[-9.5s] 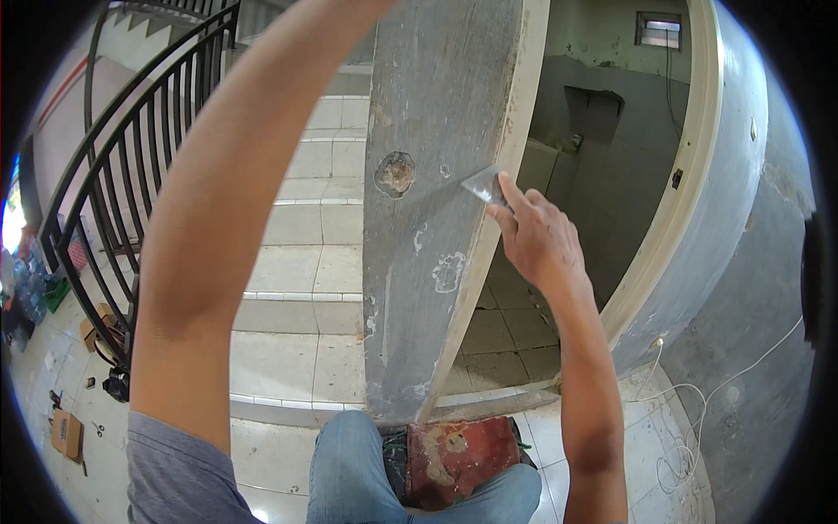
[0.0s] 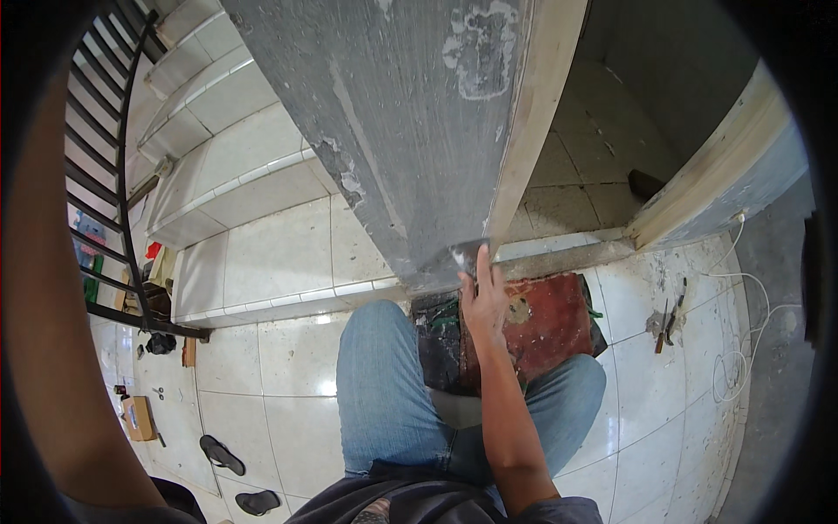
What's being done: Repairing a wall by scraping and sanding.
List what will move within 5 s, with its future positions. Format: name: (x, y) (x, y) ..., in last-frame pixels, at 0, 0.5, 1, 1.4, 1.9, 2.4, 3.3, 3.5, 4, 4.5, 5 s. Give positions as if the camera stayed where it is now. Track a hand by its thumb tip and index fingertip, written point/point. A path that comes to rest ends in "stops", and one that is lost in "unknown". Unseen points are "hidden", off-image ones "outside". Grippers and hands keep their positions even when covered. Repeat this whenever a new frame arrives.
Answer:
metal putty scraper: (470, 259) (471, 220) (509, 281) (513, 190) (528, 163) (518, 179) (523, 181) (524, 157) (524, 170) stops
right hand: (463, 274)/(487, 246) (460, 238)/(497, 196) (496, 296)/(514, 280) (497, 218)/(515, 178) (503, 184)/(523, 142) (494, 206)/(511, 164) (499, 209)/(513, 165) (499, 192)/(516, 145) (500, 197)/(518, 155) (500, 198)/(518, 152) (503, 191)/(521, 144)

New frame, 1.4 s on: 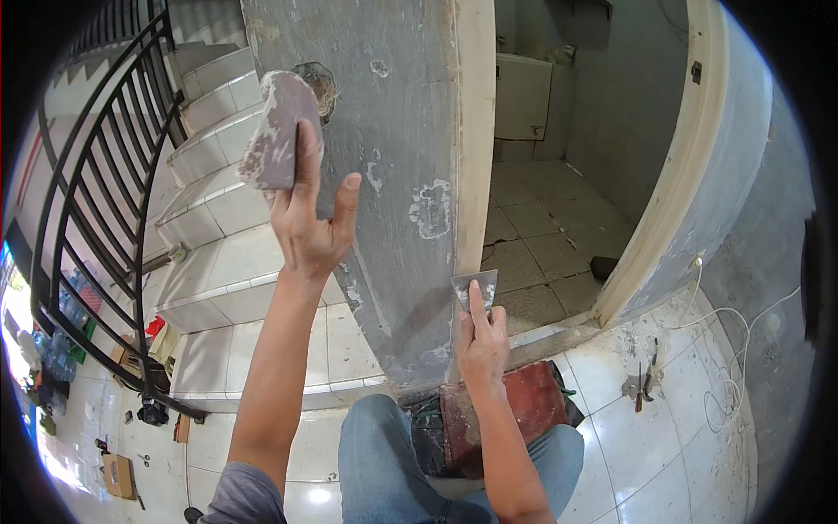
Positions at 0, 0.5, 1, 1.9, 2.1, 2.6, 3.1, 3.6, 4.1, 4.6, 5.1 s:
metal putty scraper: (475, 293) (483, 272) (478, 285) (480, 286) (479, 268) (481, 277) (482, 278) (480, 273) (483, 261) (484, 268) (484, 250)
worn folded sandpaper sheet: (281, 131) (277, 136) (274, 136) (274, 139) (272, 136) (271, 139) (273, 138) (273, 139) (274, 139) (275, 139) (435, 114)
right hand: (465, 317)/(476, 284) (466, 290)/(477, 257) (461, 307)/(471, 274) (465, 309)/(471, 274) (463, 296)/(471, 260) (465, 300)/(475, 266) (464, 300)/(474, 265) (465, 295)/(474, 258) (466, 289)/(476, 251) (469, 292)/(479, 254) (469, 279)/(478, 242)

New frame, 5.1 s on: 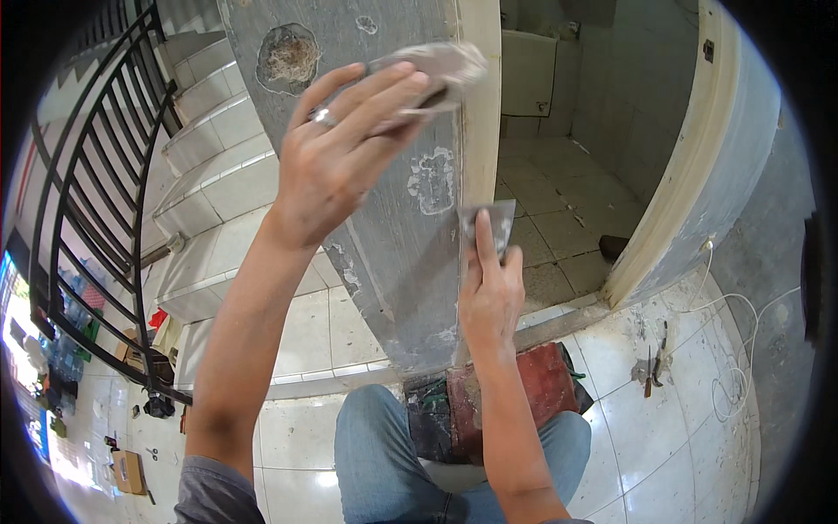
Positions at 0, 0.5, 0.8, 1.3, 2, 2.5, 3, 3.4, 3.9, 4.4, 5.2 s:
metal putty scraper: (488, 228) (489, 254) (493, 256) (501, 225) (503, 230) (491, 245) (493, 220) (499, 220) (485, 227) (479, 239) (495, 198)
worn folded sandpaper sheet: (432, 79) (484, 118) (483, 114) (487, 113) (495, 116) (497, 73) (487, 36) (488, 36) (468, 37) (474, 31) (483, 18)
left hand: (401, 130)/(423, 109) (440, 130)/(488, 104) (441, 128)/(476, 104) (440, 126)/(476, 100) (449, 130)/(482, 107) (441, 82)/(478, 59) (444, 36)/(472, 3) (440, 32)/(481, 9) (397, 44)/(463, 15) (453, 28)/outside (433, 18)/outside
right hand: (472, 259)/(482, 220) (477, 273)/(484, 235) (478, 269)/(489, 234) (481, 255)/(491, 217) (489, 261)/(497, 220) (474, 259)/(486, 221) (478, 252)/(487, 211) (480, 245)/(492, 201) (466, 248)/(480, 204) (464, 259)/(472, 216) (478, 222)/(485, 176)

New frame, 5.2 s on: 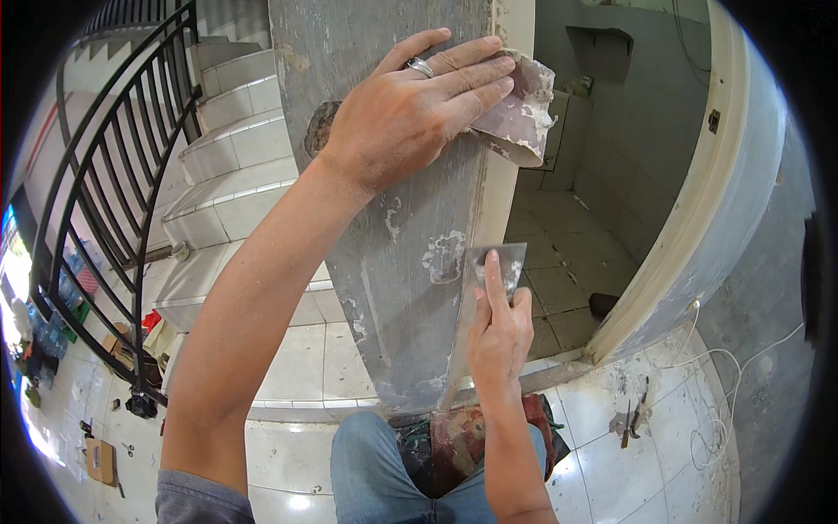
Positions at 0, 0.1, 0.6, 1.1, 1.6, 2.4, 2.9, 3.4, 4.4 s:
metal putty scraper: (498, 269) (506, 245) (501, 272) (501, 264) (500, 267) (504, 248) (499, 254) (508, 212) (514, 189)
worn folded sandpaper sheet: (511, 109) (512, 108) (514, 110) (511, 109) (510, 109) (508, 109) (510, 109) (506, 106) (498, 88)
left hand: (466, 103)/(501, 86) (467, 103)/(500, 86) (468, 107)/(500, 89) (449, 114)/(506, 88) unknown
right hand: (480, 289)/(492, 248) (485, 277)/(496, 234) (480, 291)/(494, 250) (483, 292)/(492, 251) (484, 287)/(490, 246) (484, 276)/(494, 230) (482, 276)/(489, 231) (486, 249)/(497, 199) (499, 231)/(502, 178)

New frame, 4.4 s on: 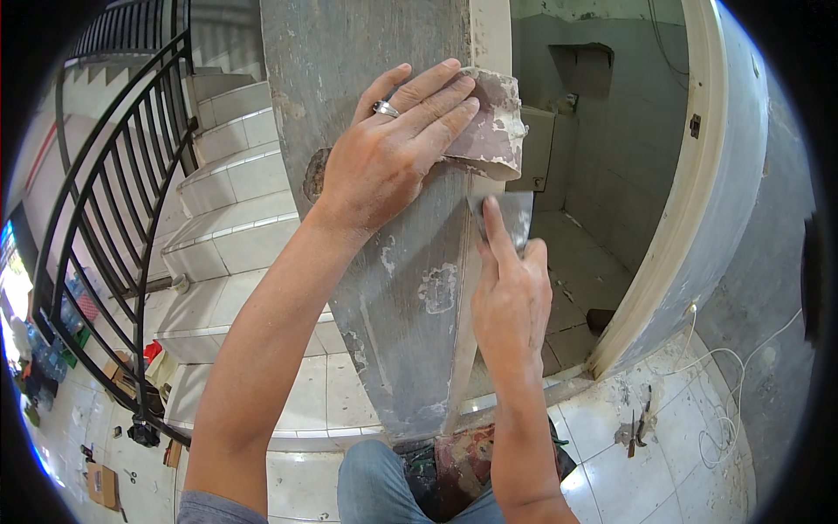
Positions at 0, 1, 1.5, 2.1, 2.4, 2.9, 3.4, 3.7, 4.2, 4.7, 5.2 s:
metal putty scraper: (503, 220) (499, 220) (501, 222) (496, 228) (498, 225) (510, 151) (509, 101) (511, 102) (516, 136) (520, 89) (523, 98)
worn folded sandpaper sheet: (483, 124) (483, 121) (478, 117) (473, 120) (475, 122) (461, 111) outside outside outside outside outside
left hand: (427, 141)/(478, 107) (418, 140)/(476, 104) (431, 139)/(466, 104) (419, 141)/(466, 105) (419, 140)/(463, 106) (407, 133)/(453, 94) (366, 15)/outside (377, 26)/outside (384, 23)/outside (384, 27)/outside (384, 31)/outside
right hand: (490, 261)/(490, 210) (478, 262)/(484, 210) (489, 251)/(494, 201) (489, 264)/(504, 214) (491, 257)/(507, 204) (484, 196)/(499, 139) (499, 139)/(499, 93) (502, 140)/(500, 97) (505, 156)/(501, 112) (513, 126)/(507, 83) (518, 117)/(510, 76)

